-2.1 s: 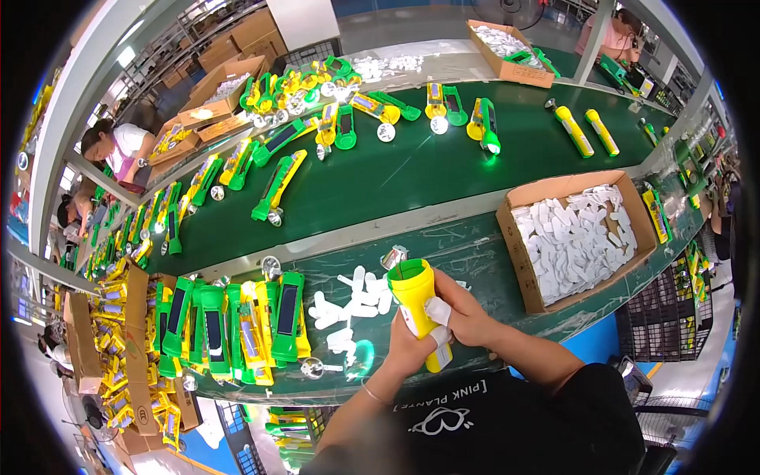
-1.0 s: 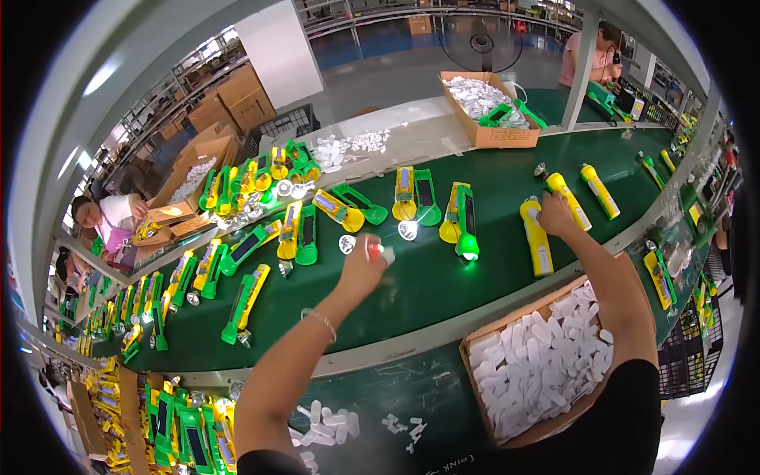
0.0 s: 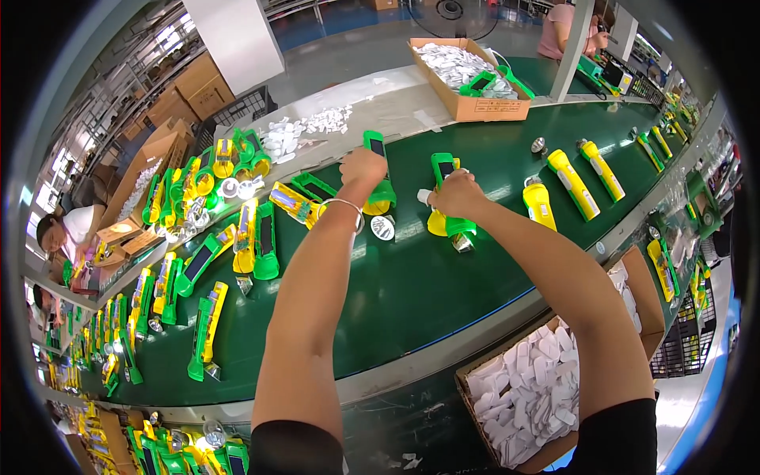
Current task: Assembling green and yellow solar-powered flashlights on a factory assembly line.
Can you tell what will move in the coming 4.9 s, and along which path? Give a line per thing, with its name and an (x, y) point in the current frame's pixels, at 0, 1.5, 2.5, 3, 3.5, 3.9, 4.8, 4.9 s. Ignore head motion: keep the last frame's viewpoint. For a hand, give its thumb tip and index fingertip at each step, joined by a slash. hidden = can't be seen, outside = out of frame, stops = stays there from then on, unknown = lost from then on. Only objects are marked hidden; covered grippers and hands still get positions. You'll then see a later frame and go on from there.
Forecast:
yellow and green flashlight: (449, 199) (469, 186) outside (137, 472) hidden hidden hidden hidden
yellow and green flashlight: (376, 172) (270, 252) (127, 452) (132, 450) (131, 463) stops
yellow and green flashlight: (303, 199) (303, 199) (303, 199) (303, 199) (303, 199) (321, 193) (302, 194) (303, 186)
yellow and green flashlight: (207, 329) (207, 329) (207, 329) (207, 329) (207, 329) (227, 315) (240, 303) (242, 300)
left hand: (375, 160)/(365, 159) (286, 263)/(264, 235) (143, 461)/(116, 433) (143, 462)/(124, 437) (170, 381)/(159, 357) (236, 327)/(218, 317) (254, 315)/(231, 304) (258, 313)/(233, 302)
right hand: (425, 201)/(460, 174) (456, 198)/(472, 169) (171, 465)/outside outside (360, 186)/(364, 174) (351, 190)/(372, 179) (344, 197)/(336, 175) (340, 186)/(339, 165)

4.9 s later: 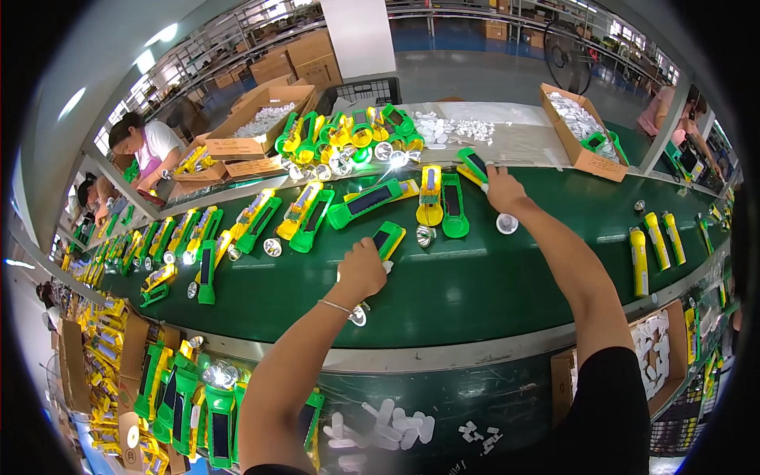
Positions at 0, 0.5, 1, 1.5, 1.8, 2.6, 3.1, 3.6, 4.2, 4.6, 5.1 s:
yellow and green flashlight: (480, 173) (481, 175) (348, 190) (163, 407) (151, 366) hidden hidden hidden hidden hidden hidden
yellow and green flashlight: (379, 252) (364, 249) (151, 377) (144, 377) hidden hidden hidden hidden hidden hidden hidden
yellow and green flashlight: (442, 199) (442, 199) (442, 199) (442, 199) (442, 199) (451, 197) (420, 348) (380, 437) (408, 424) (408, 430) (308, 429)
left hand: (388, 269)/(365, 251) (367, 268)/(354, 246) (163, 393)/(146, 375) (141, 390)/(140, 371) (172, 412)/(141, 380) (345, 316)/(346, 284) (394, 336)/(438, 350) (369, 422)/(403, 404) (386, 430)/(410, 407) (386, 431)/(409, 408) (285, 413)/(307, 389)
right hand: (489, 187)/(491, 170) (488, 189)/(490, 166) (380, 206)/(358, 163) (165, 393)/(146, 396) (188, 392)/(157, 379) (435, 203)/(456, 192) (460, 353)/(406, 310) (407, 468)/(392, 439) (442, 437)/(447, 404) (438, 452)/(439, 424) (423, 420)/(414, 412)

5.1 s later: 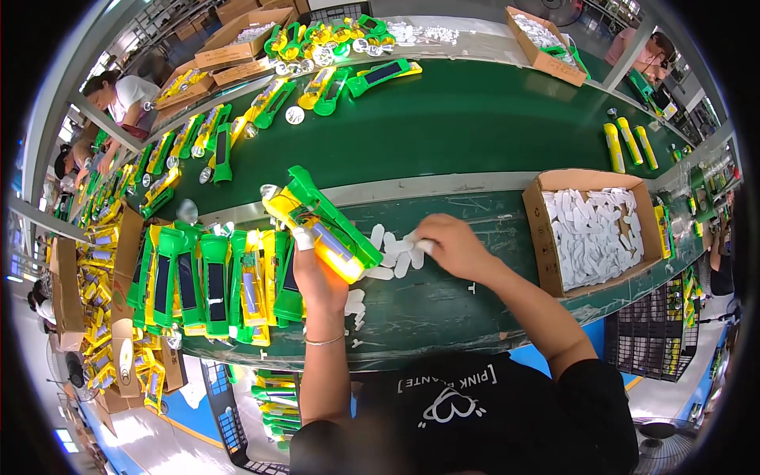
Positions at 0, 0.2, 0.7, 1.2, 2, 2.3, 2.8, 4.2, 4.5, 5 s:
yellow and green flashlight: (324, 226) (321, 236) (378, 244) (377, 227) (378, 230) (364, 229) (372, 232) (358, 248) (374, 241) (388, 254)
white oval plastic plate: hidden (391, 257) (413, 238) (379, 242) (380, 244) (358, 235) hidden hidden (368, 235) (379, 250)
left hand: (296, 231)/(316, 211) (311, 241)/(322, 225) (400, 266)/(383, 237) (411, 257)/(379, 230) (414, 258)/(385, 227) (392, 244)/(377, 216) (382, 237)/(378, 223) (397, 264)/(381, 238) (381, 255)/(374, 237) (405, 265)/(396, 244)
right hand: (425, 243)/(416, 234) (404, 249)/(393, 242) (421, 236)/(413, 223) (399, 249)/(399, 243) (406, 249)/(402, 241) (409, 248)/(401, 222) (409, 251)/(406, 233) (409, 292)/(407, 262) (407, 301)/(415, 280) (444, 254)/(442, 246)

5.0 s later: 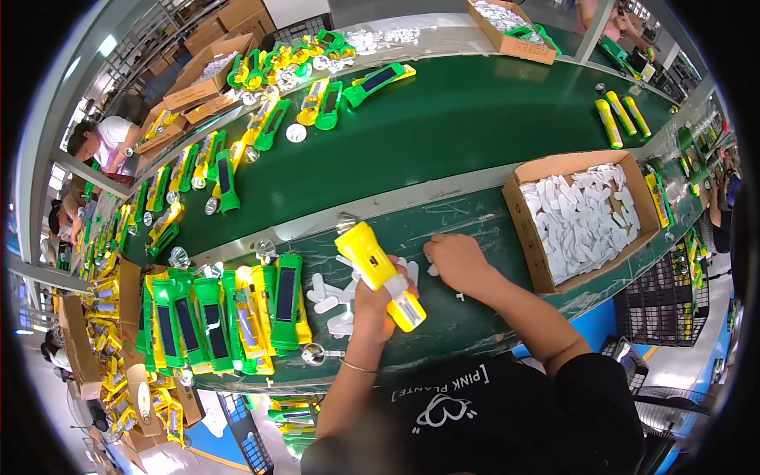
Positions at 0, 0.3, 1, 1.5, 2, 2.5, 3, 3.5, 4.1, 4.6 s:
yellow and green flashlight: (379, 275) (385, 284) (410, 286) (411, 290) (412, 289) (411, 289) (413, 290) (409, 295) (411, 283) (493, 121)
white oval plastic plate: (373, 269) (381, 277) (399, 296) (403, 298) (402, 297) (399, 296) (402, 301) (399, 303) (398, 285) hidden
small white switch piece: hidden (438, 253) (424, 282) (428, 279) (428, 277) (426, 286) (428, 287) hidden hidden hidden
left hand: (400, 280)/(389, 260) (410, 293)/(404, 269) (437, 305)/(426, 272) (438, 305)/(424, 272) (440, 307)/(429, 273) (438, 306)/(427, 271) (439, 309)/(424, 277) (437, 314)/(427, 280) (433, 292)/(425, 265) (400, 196)/(395, 176)
right hand: (439, 262)/(436, 255) (445, 263)/(440, 253) (424, 289)/(428, 277) (427, 284)/(430, 268) (428, 284)/(432, 269) (434, 288)/(433, 276) (432, 289)/(441, 271) (415, 294)/(408, 265) (412, 271)/(401, 245) (478, 103)/(483, 107)

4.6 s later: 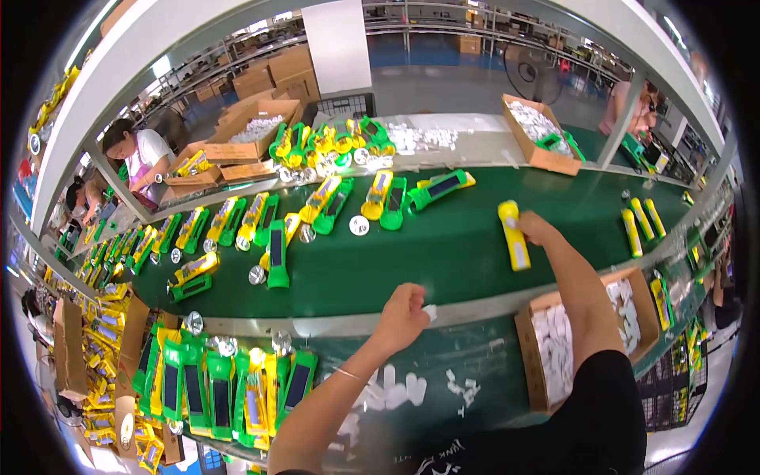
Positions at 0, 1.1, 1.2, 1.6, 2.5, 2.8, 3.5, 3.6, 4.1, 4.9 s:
yellow and green flashlight: (514, 235) (496, 296) stops
yellow and green flashlight: (439, 189) (378, 318) (369, 335) (367, 365) (357, 382) (314, 378) (342, 388) (343, 388) (342, 382) (344, 391)
white oval plastic plate: hidden hidden hidden hidden hidden hidden (398, 383) (401, 372) (358, 379) (345, 373)
left hand: (420, 313)/(418, 292) (376, 320)/(403, 312) (366, 334)/(392, 321) (365, 356)/(384, 339) (365, 368)/(376, 354) (326, 360)/(332, 352) (364, 386)/(354, 365) (368, 387)/(355, 366) (383, 391)/(354, 362) (372, 391)/(365, 358)
right hand: (503, 217)/(506, 219) (405, 314)/(409, 292) (403, 324)/(403, 305) (411, 368)/(413, 349) (402, 384)/(400, 367) (413, 378)/(410, 359) (411, 374)/(403, 365) (409, 371)/(404, 361) (374, 381)/(369, 369) (390, 388)/(385, 358)

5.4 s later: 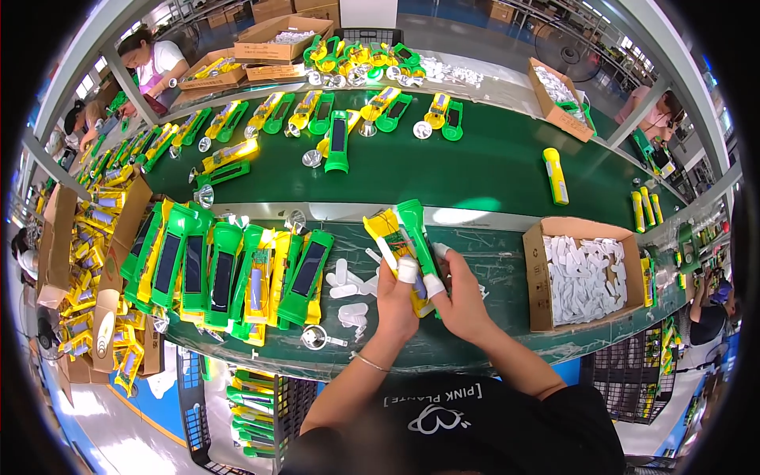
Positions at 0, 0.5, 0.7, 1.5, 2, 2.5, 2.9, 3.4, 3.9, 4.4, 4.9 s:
yellow and green flashlight: (405, 256) (408, 257) (406, 260) (386, 270) (384, 284) (399, 292) (403, 297) (409, 298) (387, 259) (405, 208) (509, 157)
white oval plastic plate: (387, 253) (395, 258) (394, 258) hidden hidden hidden (391, 301) (397, 298) (378, 251) (388, 204) hidden
small white switch piece: hidden hidden hidden hidden (449, 275) (418, 288) (421, 288) (408, 263) (395, 239) (403, 187) hidden
left hand: (408, 262)/(403, 243) (415, 290)/(411, 248) (403, 277)/(399, 245) (397, 276)/(393, 262) (402, 290)/(399, 272) (420, 311)/(417, 276) (423, 315)/(414, 279) (428, 316)/(420, 286) (413, 266)/(400, 246) (421, 213)/(413, 193) (404, 220)/(399, 211)
right hand: (434, 280)/(441, 251) (427, 288)/(435, 252) (422, 288)/(432, 252) (412, 315)/(412, 300) (451, 279)/(454, 268) (420, 294)/(423, 282) (424, 292)/(431, 276) (417, 289)/(409, 256) (419, 286)/(400, 278) (422, 249)/(411, 241) (516, 161)/(525, 165)

